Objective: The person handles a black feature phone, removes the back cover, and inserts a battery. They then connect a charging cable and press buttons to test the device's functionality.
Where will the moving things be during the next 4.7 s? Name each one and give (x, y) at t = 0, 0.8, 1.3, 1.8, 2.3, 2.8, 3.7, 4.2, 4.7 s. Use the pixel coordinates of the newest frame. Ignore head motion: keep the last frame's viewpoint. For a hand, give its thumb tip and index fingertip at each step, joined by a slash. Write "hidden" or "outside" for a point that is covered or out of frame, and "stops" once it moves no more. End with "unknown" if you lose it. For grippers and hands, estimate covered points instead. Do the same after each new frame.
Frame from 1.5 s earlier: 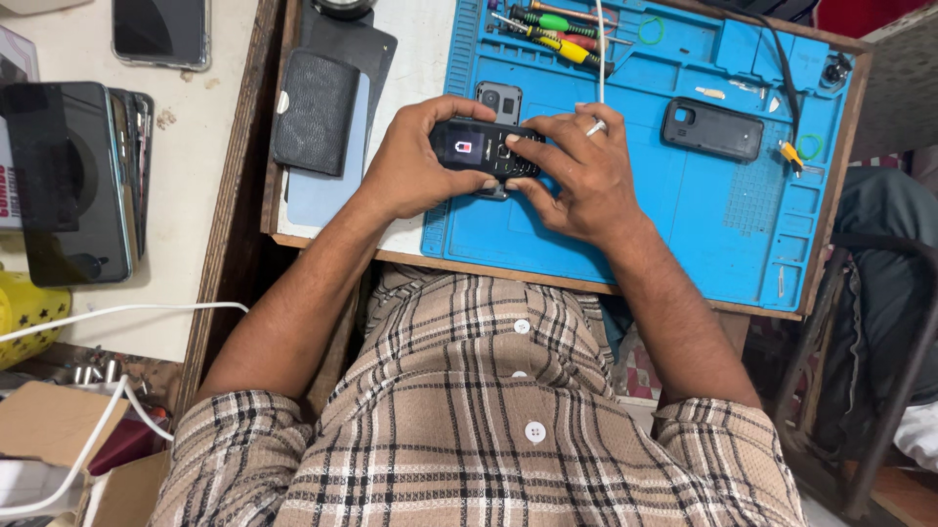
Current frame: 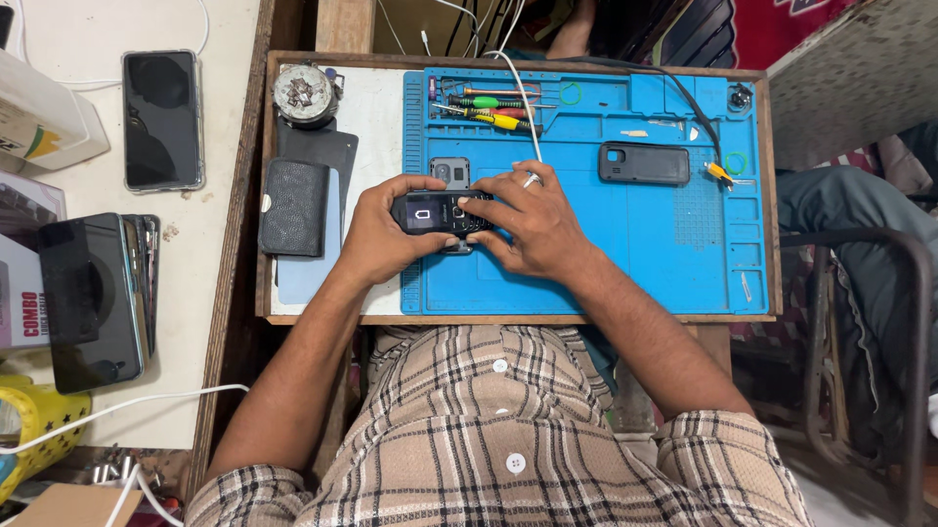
black feature phone: (444, 214) (444, 215) (449, 217) (458, 219) (461, 222) stops
left hand: (452, 245)/(443, 191) (451, 246)/(442, 192) (462, 247)/(449, 190) (463, 248)/(456, 199) stops
right hand: (474, 241)/(465, 206) (469, 245)/(465, 209) (479, 201)/(470, 188) (486, 210)/(479, 198) (490, 214)/(483, 201) stops

